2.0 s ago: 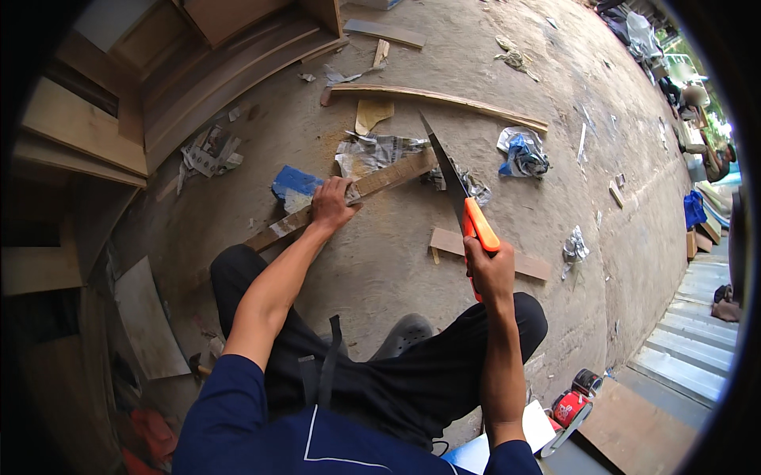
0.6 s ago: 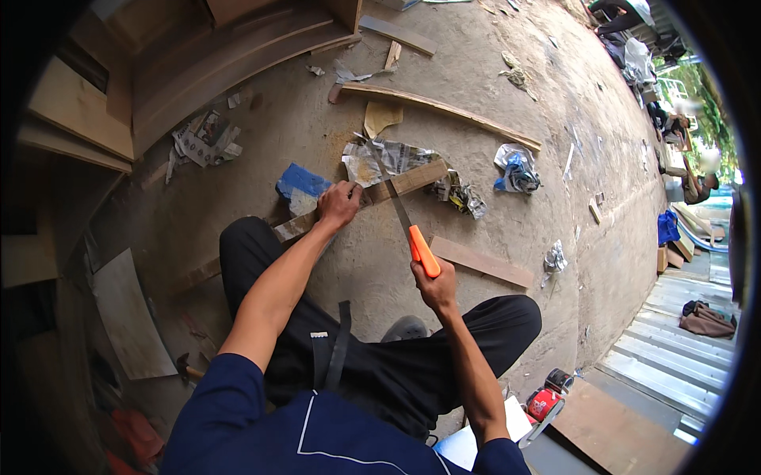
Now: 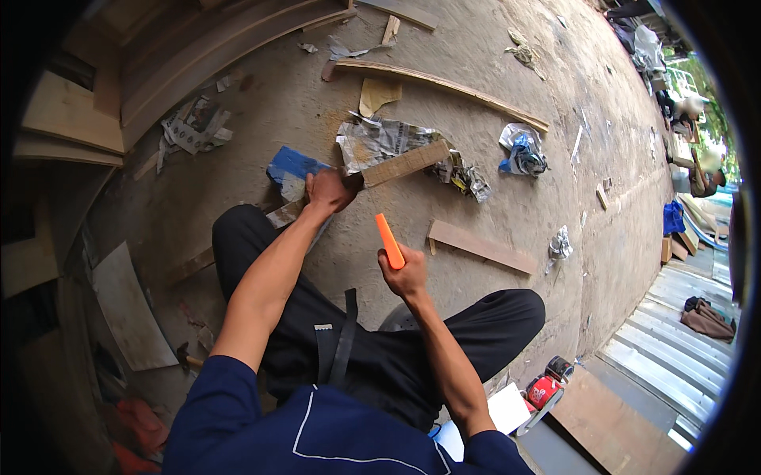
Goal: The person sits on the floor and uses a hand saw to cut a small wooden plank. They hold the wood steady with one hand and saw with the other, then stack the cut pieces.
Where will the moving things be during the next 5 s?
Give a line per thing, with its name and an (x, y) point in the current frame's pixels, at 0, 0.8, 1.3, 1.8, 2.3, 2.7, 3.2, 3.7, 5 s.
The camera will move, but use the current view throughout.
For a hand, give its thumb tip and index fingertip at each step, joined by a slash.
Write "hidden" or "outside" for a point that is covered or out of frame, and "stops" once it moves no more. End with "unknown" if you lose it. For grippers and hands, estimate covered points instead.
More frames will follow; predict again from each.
hand saw with orange handle: (383, 223) (380, 239) (391, 266) (419, 260) (388, 246) (388, 249) (392, 254) (411, 262) (382, 201)
right hand: (380, 254)/(385, 254) (381, 278)/(384, 278) (392, 306)/(396, 306) (415, 301)/(420, 302) (389, 284)/(394, 283) (392, 289)/(397, 291) (393, 297)/(396, 298) (415, 309)/(420, 313) (383, 233)/(391, 239)

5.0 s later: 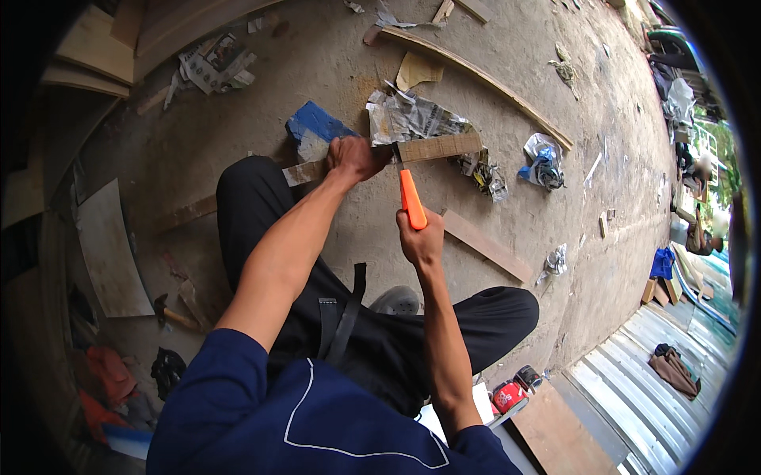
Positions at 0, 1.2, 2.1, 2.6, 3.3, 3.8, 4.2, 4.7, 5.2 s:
hand saw with orange handle: (407, 182) (412, 207) (419, 247) (421, 249) (419, 207) (417, 183) (410, 169) (424, 188) (425, 184)
left hand: (389, 150)/(367, 157) (379, 143)/(366, 143) (367, 135)/(362, 140) (365, 135)/(360, 139) (362, 129)/(358, 135) (361, 128)/(356, 133) (361, 132)/(357, 137) (362, 130)/(356, 135) (361, 125)/(356, 131)
right hand: (401, 215)/(407, 223) (408, 246)/(413, 257) (416, 289)/(419, 292) (415, 283)/(418, 286) (423, 254)/(427, 260) (421, 225)/(429, 232) (414, 216)/(422, 223) (426, 228)/(435, 235) (426, 225)/(436, 229)

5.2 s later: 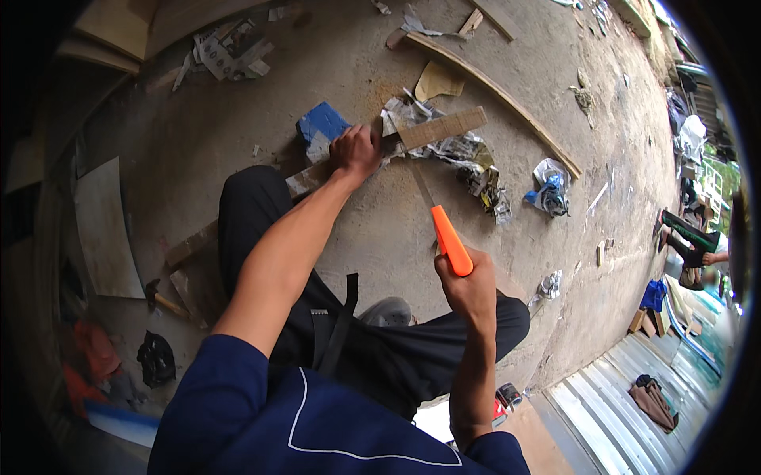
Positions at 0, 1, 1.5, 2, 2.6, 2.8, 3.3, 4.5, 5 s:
hand saw with orange handle: (435, 209) (417, 171) (419, 177) (421, 214) (413, 235) (416, 231) (417, 221) (423, 238) (424, 243)
left hand: (375, 136)/(369, 140) (374, 137)/(368, 139) (377, 158)/(350, 141) (375, 182)/(361, 158) (378, 188)/(362, 163) (379, 189)/(365, 166) (380, 187)/(364, 167) (377, 182)/(362, 163) (373, 180)/(359, 163)
right hand: (431, 251)/(440, 255) (419, 212)/(427, 218) (415, 209)/(425, 216) (415, 247)/(419, 251) (403, 277)/(408, 282) (407, 275)/(411, 280) (407, 266)/(413, 273) (416, 281)/(422, 287) (416, 280)/(421, 286)

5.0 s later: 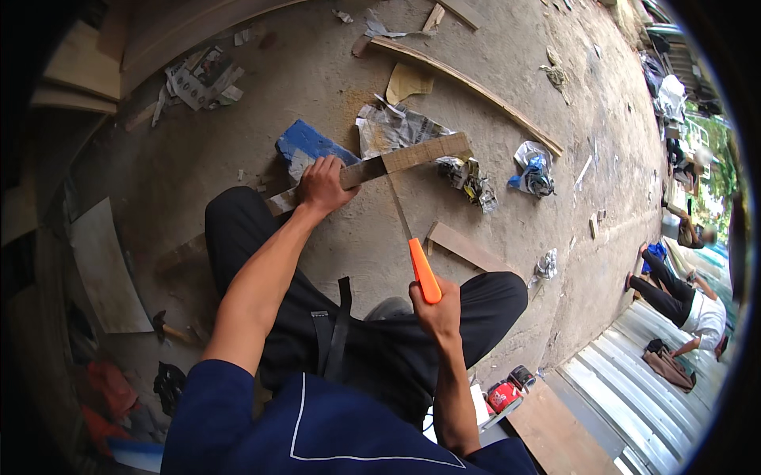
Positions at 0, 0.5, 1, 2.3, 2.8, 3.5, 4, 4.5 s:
hand saw with orange handle: (413, 241) (405, 222) (403, 189) (408, 189) (411, 195) (416, 213) (403, 179) (405, 174)
right hand: (409, 278)/(416, 282) (402, 263)/(409, 269) (404, 235)/(412, 240) (413, 238)/(422, 245) (417, 234)/(426, 243) (419, 246)/(432, 255) (413, 224)/(426, 230) (414, 212)/(426, 220)

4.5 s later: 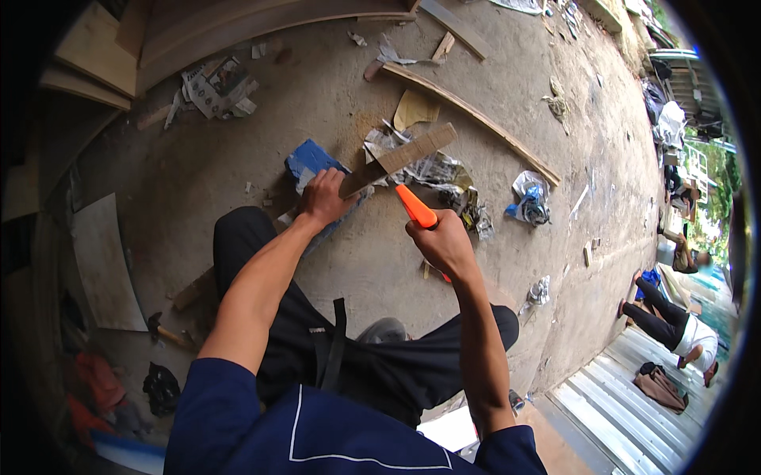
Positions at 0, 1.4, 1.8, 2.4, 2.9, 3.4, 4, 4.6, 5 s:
hand saw with orange handle: (405, 195) (408, 216) (408, 215) (412, 214) (395, 195) (391, 189) (422, 244) (398, 198) (410, 211)
right hand: (412, 231)/(423, 239) (415, 255)/(425, 260) (417, 255)/(426, 258) (413, 251)/(423, 253) (407, 237)/(414, 238) (401, 232)/(409, 234) (423, 275)/(429, 276) (408, 241)/(416, 242) (415, 249)/(421, 249)

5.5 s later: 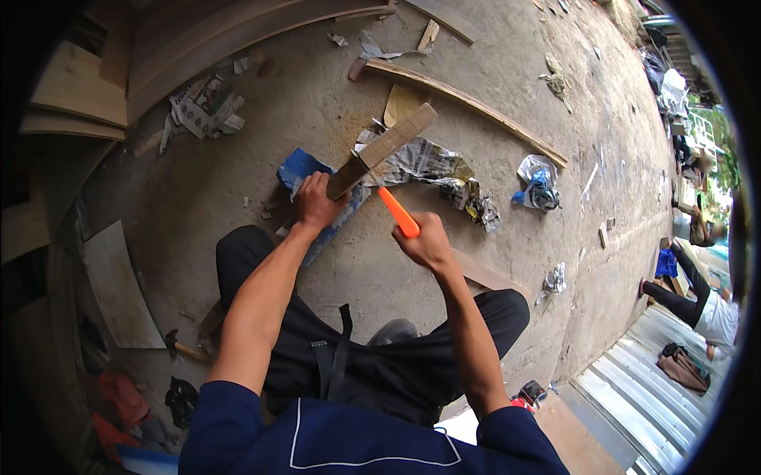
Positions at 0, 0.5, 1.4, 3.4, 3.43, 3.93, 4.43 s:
hand saw with orange handle: (386, 196) (386, 195) (393, 198) (464, 221) (462, 217) (431, 209) (459, 213)
long wooden plank: (309, 207) (307, 208) (303, 215) (310, 258) (310, 258) (310, 258) (282, 227)
short wooden piece: hidden hidden (390, 134) (388, 264) (385, 264) (368, 260) (385, 248)
left hand: (347, 193)/(330, 186) (343, 191)/(326, 185) (340, 186)/(323, 177) (403, 259)/(402, 216) (404, 262)/(404, 217) (400, 262)/(383, 204) (304, 217)/(283, 192)
right hand: (403, 238)/(413, 240) (399, 236)/(409, 237) (408, 236)/(415, 235) (436, 260)/(438, 249) (433, 259)/(435, 246) (410, 249)/(413, 243) (432, 238)/(436, 241)

